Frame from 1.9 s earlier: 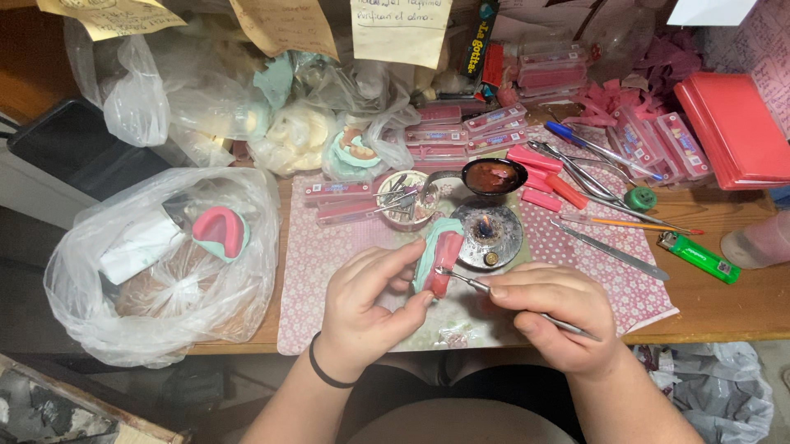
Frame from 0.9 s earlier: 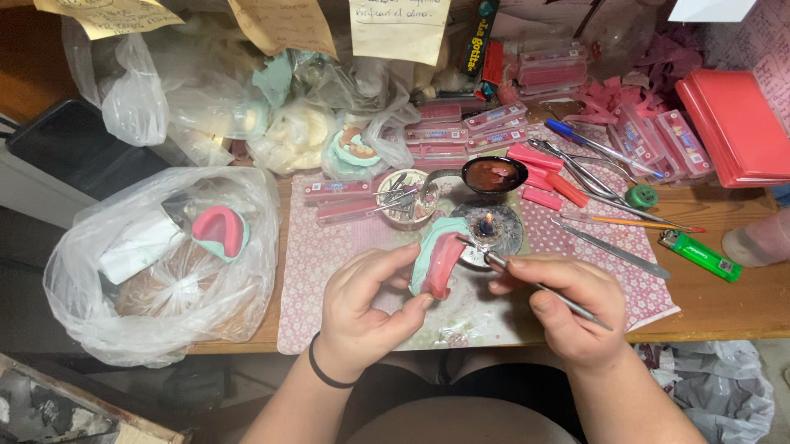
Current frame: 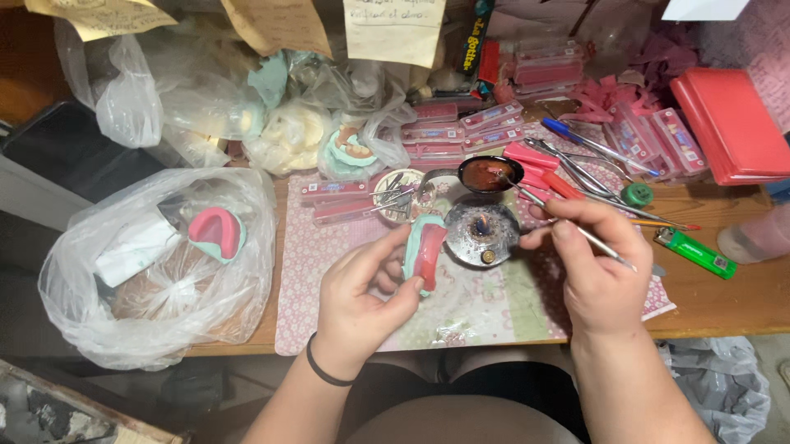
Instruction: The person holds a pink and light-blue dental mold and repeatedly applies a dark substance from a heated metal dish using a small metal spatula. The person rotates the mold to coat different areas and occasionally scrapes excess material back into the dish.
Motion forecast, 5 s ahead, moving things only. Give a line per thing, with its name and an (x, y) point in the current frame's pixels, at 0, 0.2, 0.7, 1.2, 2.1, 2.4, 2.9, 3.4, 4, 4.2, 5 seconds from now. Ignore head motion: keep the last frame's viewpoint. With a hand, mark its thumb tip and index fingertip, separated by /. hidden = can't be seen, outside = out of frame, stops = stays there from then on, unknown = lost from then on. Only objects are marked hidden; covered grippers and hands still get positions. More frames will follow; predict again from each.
pink wax and light-blue dental mold: (426, 253) (424, 252) (424, 255) (445, 300) (429, 322) (411, 294) (422, 262) (425, 267) stops
small metal wax spatula: (569, 223) (564, 221) (587, 243) (517, 273) (505, 288) (549, 262) (588, 216) (567, 204) (518, 276) (515, 278) (559, 251)
left hand: (416, 280)/(404, 230) (415, 278)/(403, 226) (412, 277)/(402, 226) (420, 313)/(429, 264) (455, 367)/(444, 286) (430, 322)/(420, 255) (440, 283)/(429, 224) (441, 289)/(430, 229) (435, 287)/(431, 235) (436, 289)/(432, 236) (435, 288)/(430, 226)
right hand: (558, 223)/(553, 209) (556, 221)/(546, 213) (581, 244)/(567, 214) (478, 306)/(502, 285) (465, 316)/(487, 291) (546, 261)/(534, 232) (583, 211)/(574, 205) (570, 199)/(561, 196) (517, 282)/(504, 273) (519, 286)/(503, 275) (558, 249)/(532, 233)

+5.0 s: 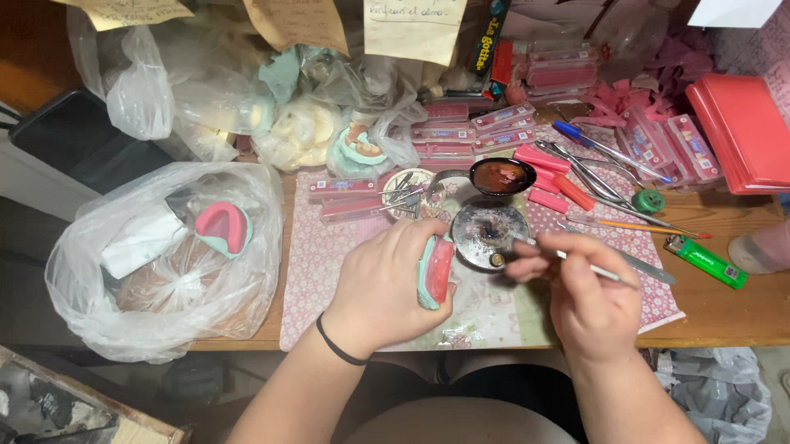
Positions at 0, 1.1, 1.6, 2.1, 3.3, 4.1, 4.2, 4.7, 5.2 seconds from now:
small metal wax spatula: (570, 259) (570, 253) (564, 277) (534, 295) (532, 282) (575, 224) (582, 211) (576, 233) (523, 281)
right hand: (570, 257)/(543, 240) (563, 243)/(547, 238) (558, 270)/(534, 261) (536, 302)/(511, 291) (535, 287)/(515, 272) (573, 218)/(568, 215) (582, 204)/(573, 199) (581, 228)/(563, 222) (519, 292)/(504, 283)

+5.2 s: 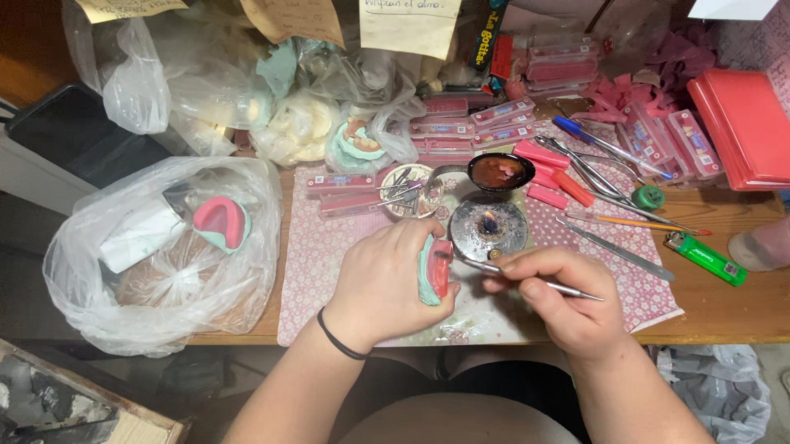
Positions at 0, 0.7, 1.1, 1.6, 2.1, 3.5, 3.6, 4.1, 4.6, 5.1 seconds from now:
small metal wax spatula: (521, 276) (566, 245) (565, 246) (564, 249) (563, 250) (563, 250) (564, 251) (524, 296) (522, 293) (523, 304)
right hand: (516, 288)/(502, 279) (556, 236)/(547, 231) (551, 239)/(543, 233) (555, 241)/(547, 237) (553, 242)/(546, 238) (552, 241)/(545, 237) (555, 242)/(548, 237) (515, 301)/(495, 292) (513, 299)/(494, 289) (515, 309)/(493, 303)

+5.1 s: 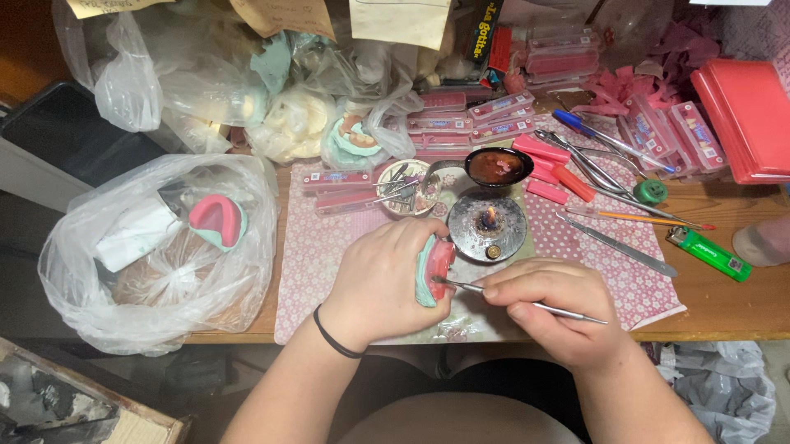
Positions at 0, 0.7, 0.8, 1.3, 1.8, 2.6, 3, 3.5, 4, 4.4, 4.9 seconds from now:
small metal wax spatula: (521, 301) (527, 293) (531, 283) (529, 270) (518, 301) (557, 246) (519, 279) (517, 275) (519, 270) (519, 259) (555, 249)
right hand: (513, 306)/(491, 300) (521, 299)/(498, 293) (522, 293)/(500, 283) (515, 273)/(495, 262) (511, 311)/(489, 297) (556, 244)/(539, 233) (507, 290)/(496, 280) (512, 288)/(498, 277) (513, 282)/(498, 270) (516, 263)/(502, 256) (546, 251)/(530, 239)

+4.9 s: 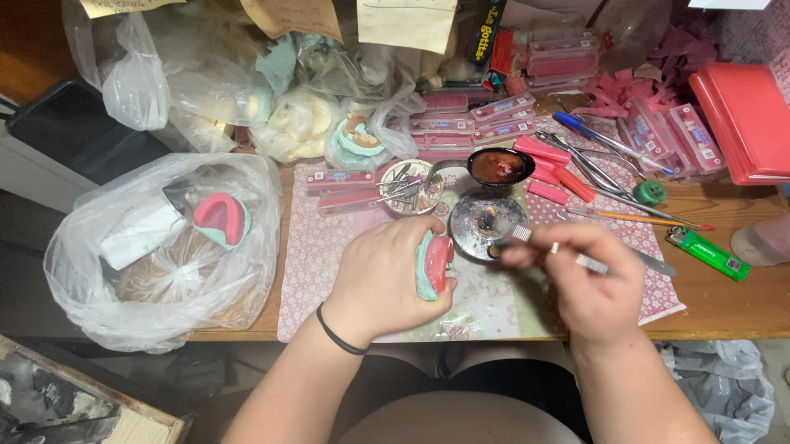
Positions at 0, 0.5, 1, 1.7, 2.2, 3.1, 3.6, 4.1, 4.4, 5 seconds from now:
small metal wax spatula: (555, 248) (579, 228) (515, 288) (518, 289) (516, 286) (568, 245) stops
left hand: (453, 288)/(441, 227) (445, 284)/(436, 237) (450, 288)/(438, 234) (449, 290)/(438, 235) (452, 292)/(442, 237) (449, 292)/(444, 229) (448, 287)/(457, 229) (451, 273)/(444, 224) (452, 260)/(451, 239) (457, 260)/(448, 224)
right hand: (546, 250)/(531, 238) (574, 220)/(558, 213) (513, 298)/(498, 288) (522, 298)/(504, 291) (523, 297)/(505, 287) (569, 238)/(545, 233) (557, 230)/(550, 227) stops

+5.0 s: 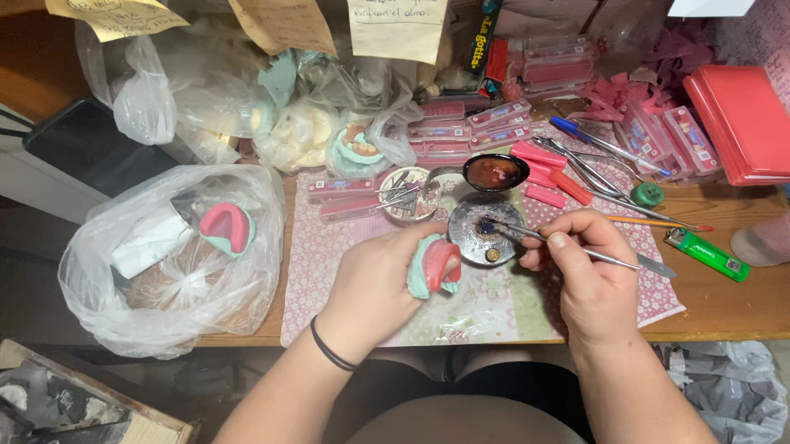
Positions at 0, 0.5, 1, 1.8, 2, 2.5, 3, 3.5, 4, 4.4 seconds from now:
small metal wax spatula: (560, 244) (519, 290) (520, 295) (525, 280) (521, 293) (525, 276) (571, 207) (558, 252) (526, 276) (523, 284)
right hand: (554, 238)/(548, 234) (518, 294)/(495, 283) (517, 299)/(492, 292) (520, 287)/(501, 277) (510, 297)/(491, 289) (518, 282)/(499, 273) (568, 200)/(560, 196) (552, 252)/(537, 238) (522, 282)/(504, 274) (515, 291)/(497, 283)

